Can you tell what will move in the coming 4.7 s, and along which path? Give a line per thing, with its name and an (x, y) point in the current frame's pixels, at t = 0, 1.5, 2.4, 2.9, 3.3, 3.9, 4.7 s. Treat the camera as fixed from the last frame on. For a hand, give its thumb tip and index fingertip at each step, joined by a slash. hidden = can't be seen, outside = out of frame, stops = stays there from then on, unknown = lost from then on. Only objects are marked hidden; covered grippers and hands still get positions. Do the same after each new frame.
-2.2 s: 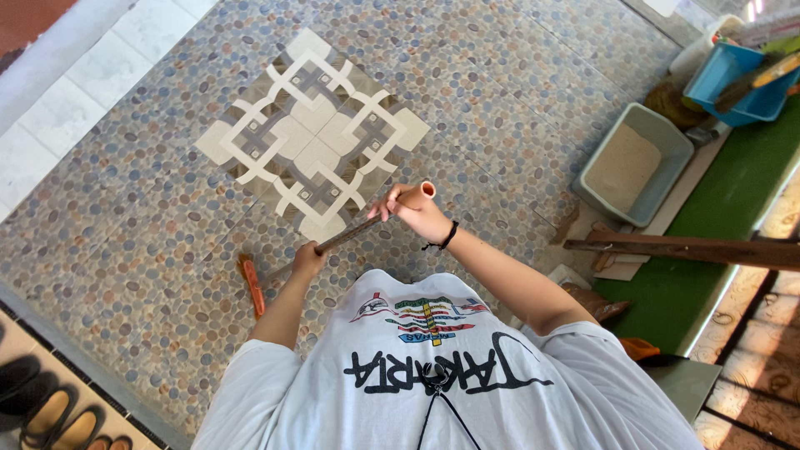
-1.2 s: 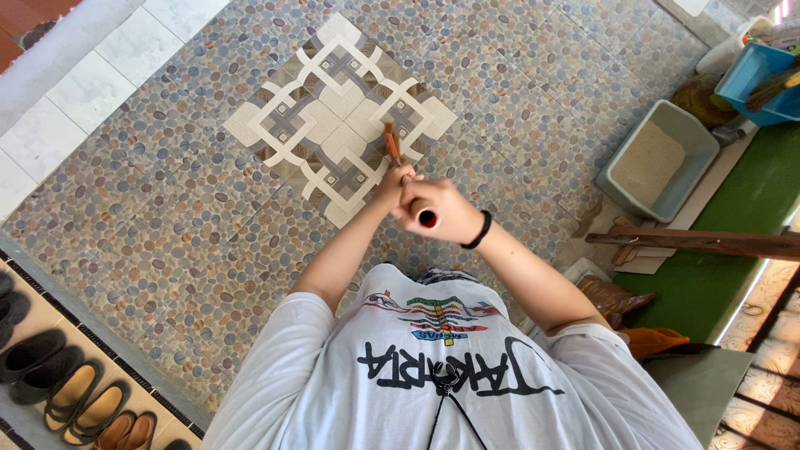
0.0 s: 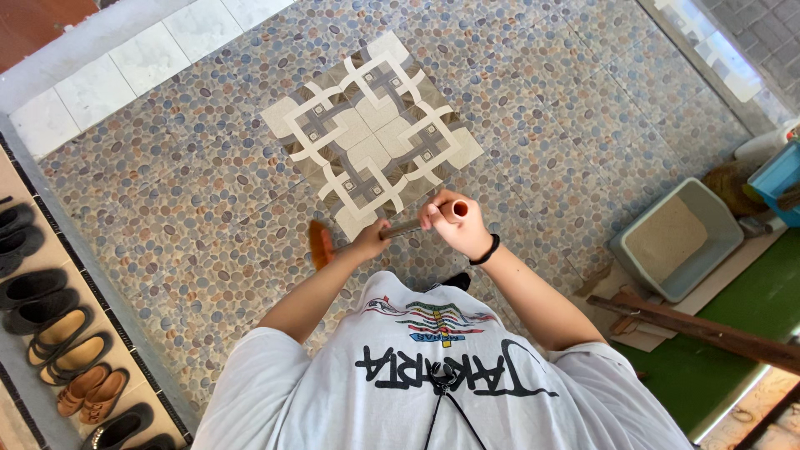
broom with orange head and metal handle: (384, 234) (379, 247) (443, 177) (399, 181) (442, 173) (459, 141) (366, 179)
left hand: (392, 237)/(390, 224) (390, 254)/(390, 240) (450, 191)/(453, 176) (400, 194)/(402, 176) (442, 191)/(448, 175) (467, 160)/(472, 144) (372, 191)/(371, 183)
right hand: (429, 209)/(432, 216) (418, 225)/(426, 233) (511, 153)/(525, 146) (479, 108)/(483, 124) (480, 129)/(486, 144) (500, 134)/(516, 146) (421, 134)/(424, 145)

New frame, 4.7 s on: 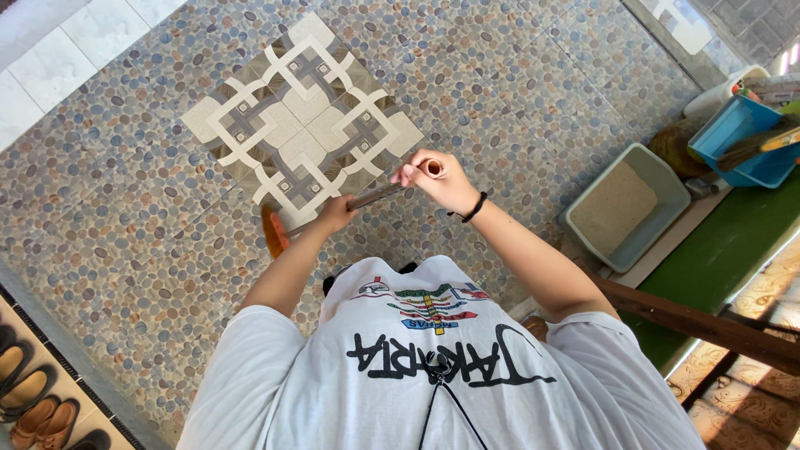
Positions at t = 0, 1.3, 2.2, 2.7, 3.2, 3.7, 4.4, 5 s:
broom with orange head and metal handle: (352, 205) (362, 210) (359, 196) (382, 183) (312, 220) (343, 199) (392, 180) (319, 212)
left hand: (359, 210)/(357, 202) (371, 214)/(367, 202) (378, 194)/(379, 192) (399, 180)/(398, 171) (321, 224)/(318, 213) (358, 197)/(357, 194) (406, 177)/(403, 175) (330, 215)/(322, 213)
right hand: (407, 167)/(411, 178) (447, 152)/(454, 167) (347, 224)/(368, 225) (411, 205)/(426, 184) (374, 188)/(372, 183) (370, 189)/(376, 186) (381, 227)/(400, 217) (386, 180)/(393, 189)

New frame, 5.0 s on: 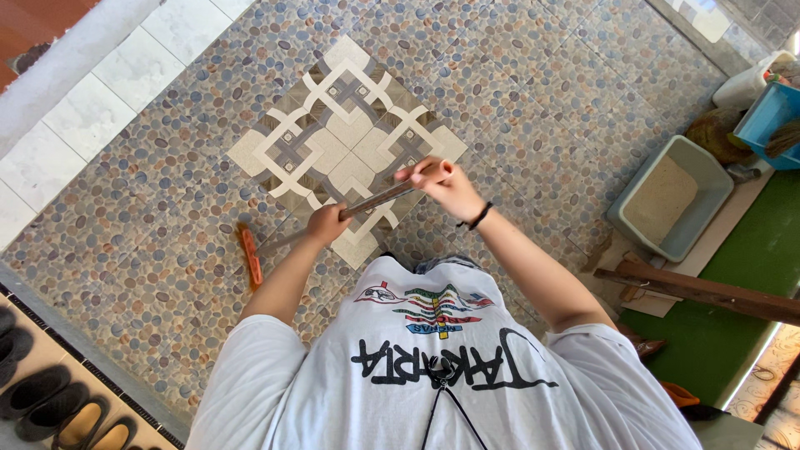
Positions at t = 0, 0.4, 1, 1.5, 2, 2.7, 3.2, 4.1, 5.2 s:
broom with orange head and metal handle: (345, 214) (364, 200) (402, 179) (398, 174) (352, 199) (408, 157) (410, 143) (356, 160) (324, 163)
left hand: (352, 217)/(344, 216) (370, 202)/(365, 205) (416, 178)/(407, 176) (406, 180)/(395, 179) (361, 204)/(356, 203) (425, 164)/(417, 161) (429, 154)/(416, 149) (368, 167)/(366, 165) (336, 171)/(329, 160)
right hand: (416, 179)/(422, 187) (411, 178)/(416, 181) (382, 243)/(396, 232) (498, 122)/(486, 133) (399, 163)/(398, 168) (378, 204)/(393, 195) (492, 117)/(495, 107) (393, 137)/(397, 133) (395, 123)/(395, 116)

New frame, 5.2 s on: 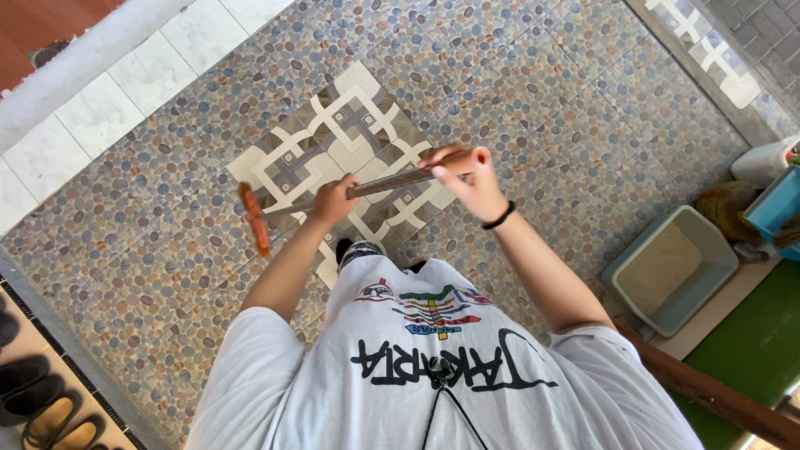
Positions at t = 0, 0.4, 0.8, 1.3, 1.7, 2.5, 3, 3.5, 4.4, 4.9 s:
broom with orange head and metal handle: (352, 193) (328, 209) (382, 186) (430, 184) (373, 189) (367, 182) (421, 176) (389, 159) (409, 142) (463, 131)
left hand: (360, 196)/(355, 184) (336, 207)/(329, 203) (388, 187)/(385, 187) (438, 187)/(432, 186) (386, 196)/(376, 192) (377, 187)/(369, 191) (436, 185)/(423, 186) (393, 171)/(386, 167) (410, 149)/(413, 145) (463, 143)/(460, 141)
right hand: (435, 172)/(436, 163) (377, 206)/(374, 196) (410, 196)/(418, 196) (433, 211)/(447, 213) (458, 162)/(460, 165) (403, 181)/(409, 185) (401, 208)/(419, 206) (482, 128)/(480, 137) (440, 148)/(450, 153) (466, 146)/(486, 153)

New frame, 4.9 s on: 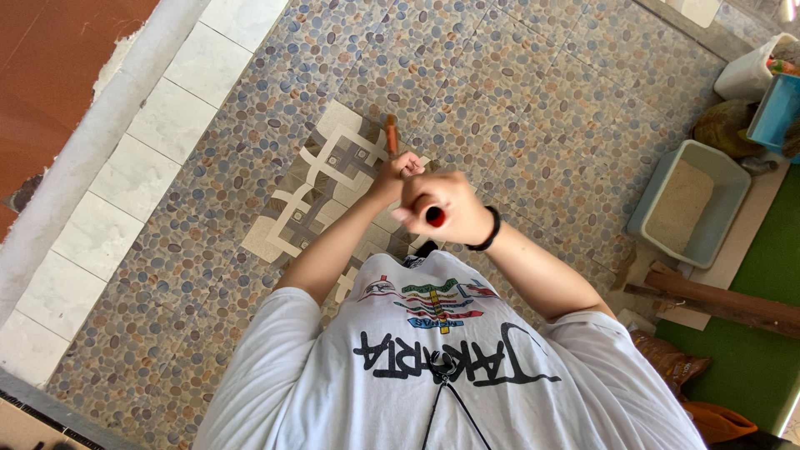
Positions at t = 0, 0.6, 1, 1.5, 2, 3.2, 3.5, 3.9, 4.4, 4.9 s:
broom with orange head and metal handle: (408, 174) (328, 197) (322, 204) (370, 180) (420, 173) (372, 180) (411, 173) (417, 165) (336, 189) (355, 173)
left hand: (421, 172)/(417, 170) (336, 197)/(331, 190) (329, 204)/(326, 202) (383, 181)/(377, 178) (439, 176)/(433, 168) (380, 183)/(378, 181) (423, 180)/(422, 176) (428, 168)/(417, 168) (341, 192)/(332, 192) (365, 178)/(362, 176)
right hand: (396, 214)/(420, 215) (391, 154)/(386, 153) (362, 184)/(362, 184) (391, 170)/(397, 179) (418, 180)/(432, 181) (407, 175)/(409, 182) (411, 181)/(422, 188) (449, 163)/(458, 171) (404, 162)/(406, 169) (396, 169)/(402, 177)

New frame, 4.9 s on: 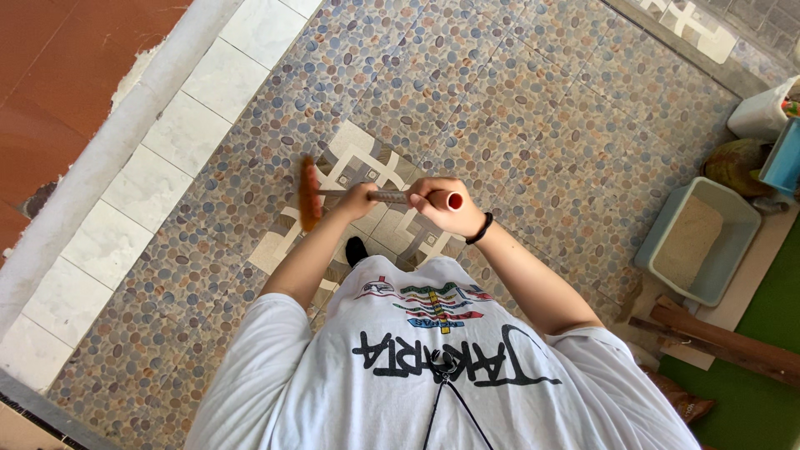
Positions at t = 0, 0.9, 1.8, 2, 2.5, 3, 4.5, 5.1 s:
broom with orange head and metal handle: (372, 195) (387, 179) (330, 193) (359, 188) (433, 184) (399, 181) (436, 174) (351, 178)
left hand: (380, 197)/(377, 195) (402, 185)/(392, 180) (343, 197)/(337, 198) (371, 192)/(366, 195) (440, 202)/(434, 200) (406, 189)/(398, 182) (437, 182)/(441, 178) (353, 185)/(347, 180)
right hand: (415, 200)/(421, 208) (444, 177)/(454, 194) (372, 186)/(376, 193) (387, 187)/(395, 198) (398, 215)/(414, 218) (508, 155)/(504, 158) (435, 198)/(453, 207) (427, 163)/(423, 168)

